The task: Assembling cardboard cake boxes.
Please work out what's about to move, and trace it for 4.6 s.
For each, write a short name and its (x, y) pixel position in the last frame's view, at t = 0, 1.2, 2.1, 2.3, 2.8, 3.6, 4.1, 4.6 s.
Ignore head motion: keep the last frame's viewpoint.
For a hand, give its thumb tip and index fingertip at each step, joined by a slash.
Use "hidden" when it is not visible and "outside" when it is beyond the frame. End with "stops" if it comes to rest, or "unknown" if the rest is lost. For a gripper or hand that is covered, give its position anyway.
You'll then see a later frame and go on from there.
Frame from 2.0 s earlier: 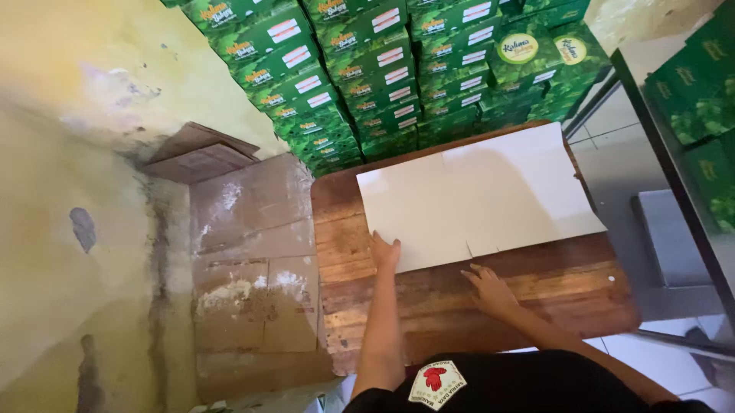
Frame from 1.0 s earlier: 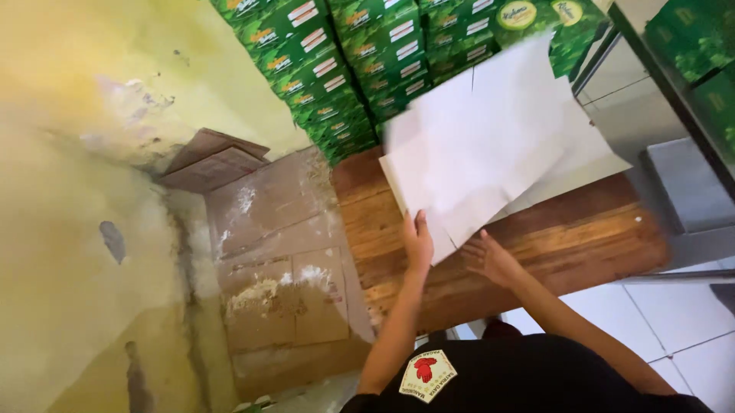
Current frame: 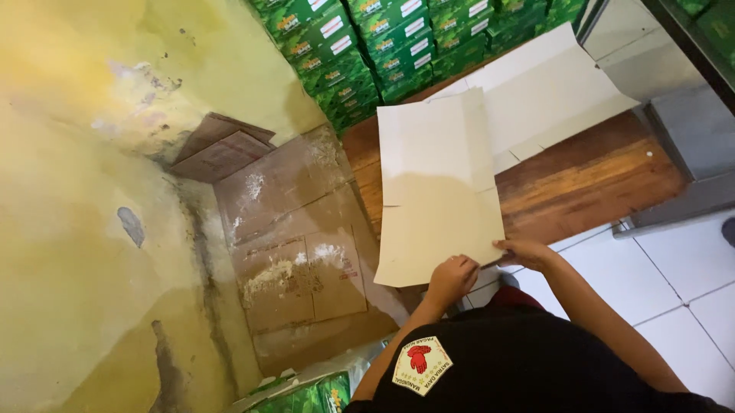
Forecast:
green cardboard cake box with white inside: (439, 189) (428, 188) (425, 202) (426, 205) (423, 199) (422, 209) (411, 197) (420, 197)
left hand: (477, 269)/(474, 267) (476, 251)/(481, 255) (495, 256)/(496, 252) (500, 252)/(499, 248) (495, 255)/(493, 254) (497, 265)/(493, 264) (453, 197)/(455, 204) (452, 197)/(448, 184)
right hand: (494, 241)/(493, 245) (492, 249)/(499, 253) (498, 256)/(500, 254) (496, 255)/(499, 255) (494, 254)/(498, 244) (490, 262)/(492, 254) (476, 262)/(490, 257) (489, 259)/(494, 245)

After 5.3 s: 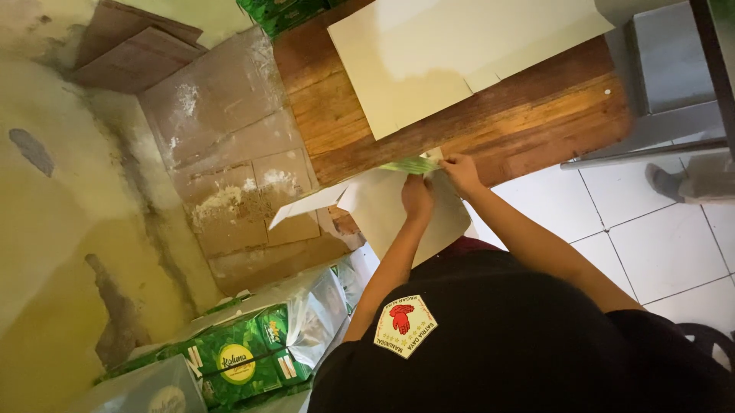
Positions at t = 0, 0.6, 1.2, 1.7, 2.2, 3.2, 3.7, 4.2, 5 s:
green cardboard cake box with white inside: (388, 206) (386, 208) (384, 215) (384, 216) (390, 222) (380, 189) (392, 185) (381, 180) (387, 177)
left hand: (424, 180)/(422, 171) (426, 178)/(423, 175) (432, 182)/(426, 177) (429, 182)/(427, 179) (431, 181)/(432, 179) (431, 167)/(423, 149) (408, 156)/(403, 157) (415, 159)/(407, 166) (423, 168)/(415, 173)
right hand: (440, 163)/(442, 167) (433, 164)/(438, 168) (440, 182)/(440, 183) (433, 191)/(438, 189) (439, 187)/(430, 176) (460, 169)/(452, 159) (434, 148)/(442, 149) (422, 148)/(437, 156) (424, 167)/(442, 167)

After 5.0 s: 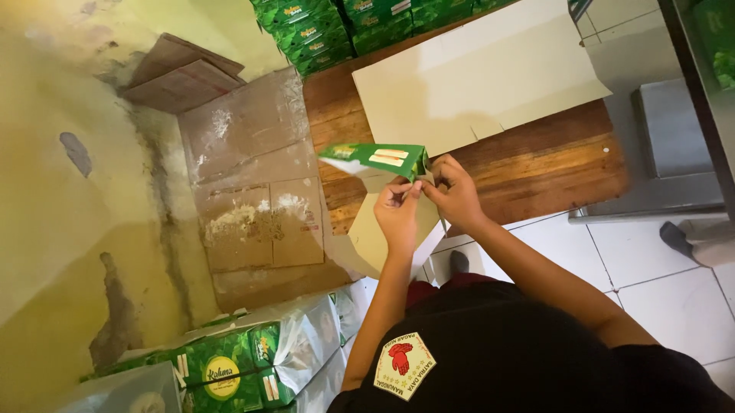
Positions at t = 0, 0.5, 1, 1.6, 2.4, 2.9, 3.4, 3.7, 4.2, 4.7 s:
green cardboard cake box with white inside: (385, 193) (398, 205) (426, 218) (439, 202) (434, 175) (434, 179) (430, 169) (423, 167) (421, 169) (414, 187)
left hand: (419, 188)/(411, 192) (426, 191)/(422, 182) (447, 194)/(439, 173) (360, 190)/(356, 187) (392, 187)/(389, 182) (387, 170)/(386, 167) (382, 172)/(382, 164) (385, 172)/(386, 168) (375, 174)/(374, 157) (374, 170)/(373, 144)
right hand: (419, 186)/(436, 188) (440, 187)/(448, 185) (454, 212)/(468, 189) (490, 143)/(508, 131) (432, 173)/(427, 167) (397, 179)/(399, 160) (393, 170)/(396, 167) (387, 156)/(391, 154) (389, 169)/(383, 157) (374, 184)/(378, 173)

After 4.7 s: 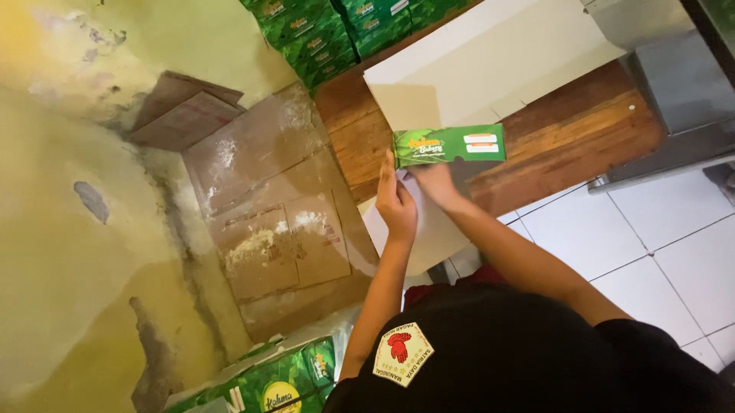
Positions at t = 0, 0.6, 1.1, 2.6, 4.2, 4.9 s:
green cardboard cake box with white inside: (436, 189) (451, 194) (467, 181) (455, 197) (458, 203) (417, 149)
left hand: (395, 179)/(391, 153) (393, 207)/(358, 197) (397, 215)/(396, 205) (404, 217)/(403, 224) (412, 222)/(405, 216) (378, 178)/(366, 171)
right hand: (393, 192)/(394, 179) (421, 163)/(420, 169) (405, 168)/(420, 166) (408, 222)/(417, 220) (409, 221)/(410, 222) (424, 227)/(425, 221)

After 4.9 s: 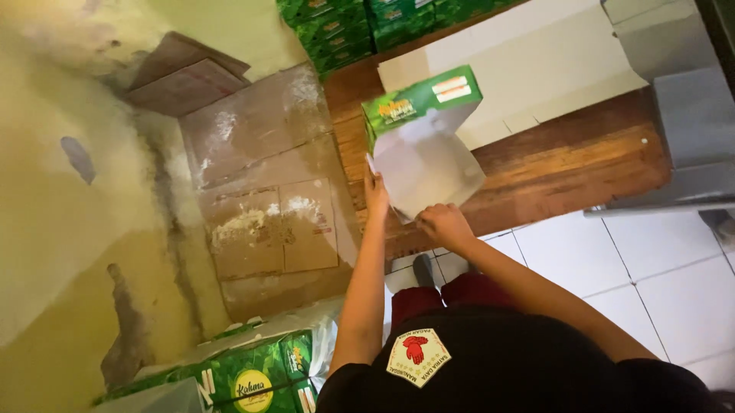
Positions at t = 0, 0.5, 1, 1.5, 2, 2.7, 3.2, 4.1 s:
green cardboard cake box with white inside: (425, 147) (422, 151) (427, 148) (427, 161) (427, 170) (428, 170) (426, 192) (454, 202)
left hand: (380, 171)/(370, 162) (410, 215)/(409, 212) (409, 213)/(404, 214) (413, 213)/(410, 216) (404, 218)/(402, 216) (410, 217)/(408, 228) (399, 227)/(395, 236) (422, 207)/(406, 191)
right hand: (421, 226)/(423, 220) (422, 216)/(417, 209) (423, 213)/(418, 208) (421, 217)/(420, 218) (422, 217)/(419, 211) (405, 222)/(402, 221) (430, 226)/(430, 216) (490, 181)/(498, 186)

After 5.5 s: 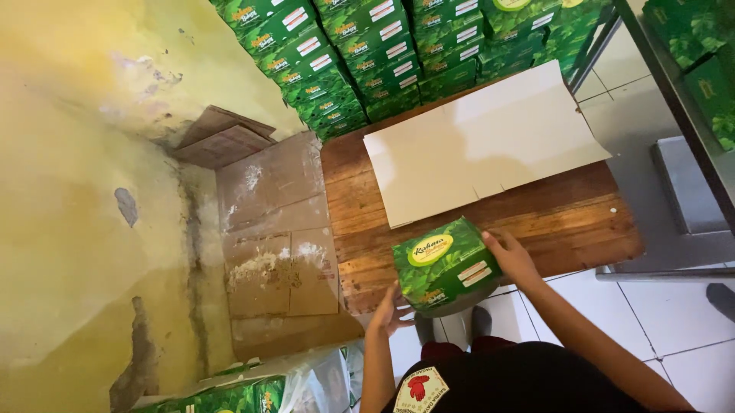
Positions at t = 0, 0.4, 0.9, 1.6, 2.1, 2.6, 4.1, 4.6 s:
left hand: (394, 281)/(409, 289) (419, 290)/(411, 292) (424, 293)/(415, 302) (421, 298)/(415, 303) (428, 305)/(421, 304) (419, 311)/(421, 302) (381, 275)/(357, 257) (388, 279)/(363, 263)
right hand: (481, 239)/(488, 233) (477, 261)/(490, 247) (484, 269)/(497, 266) (479, 274)/(493, 270) (481, 281)/(495, 274) (487, 285)/(489, 275) unknown

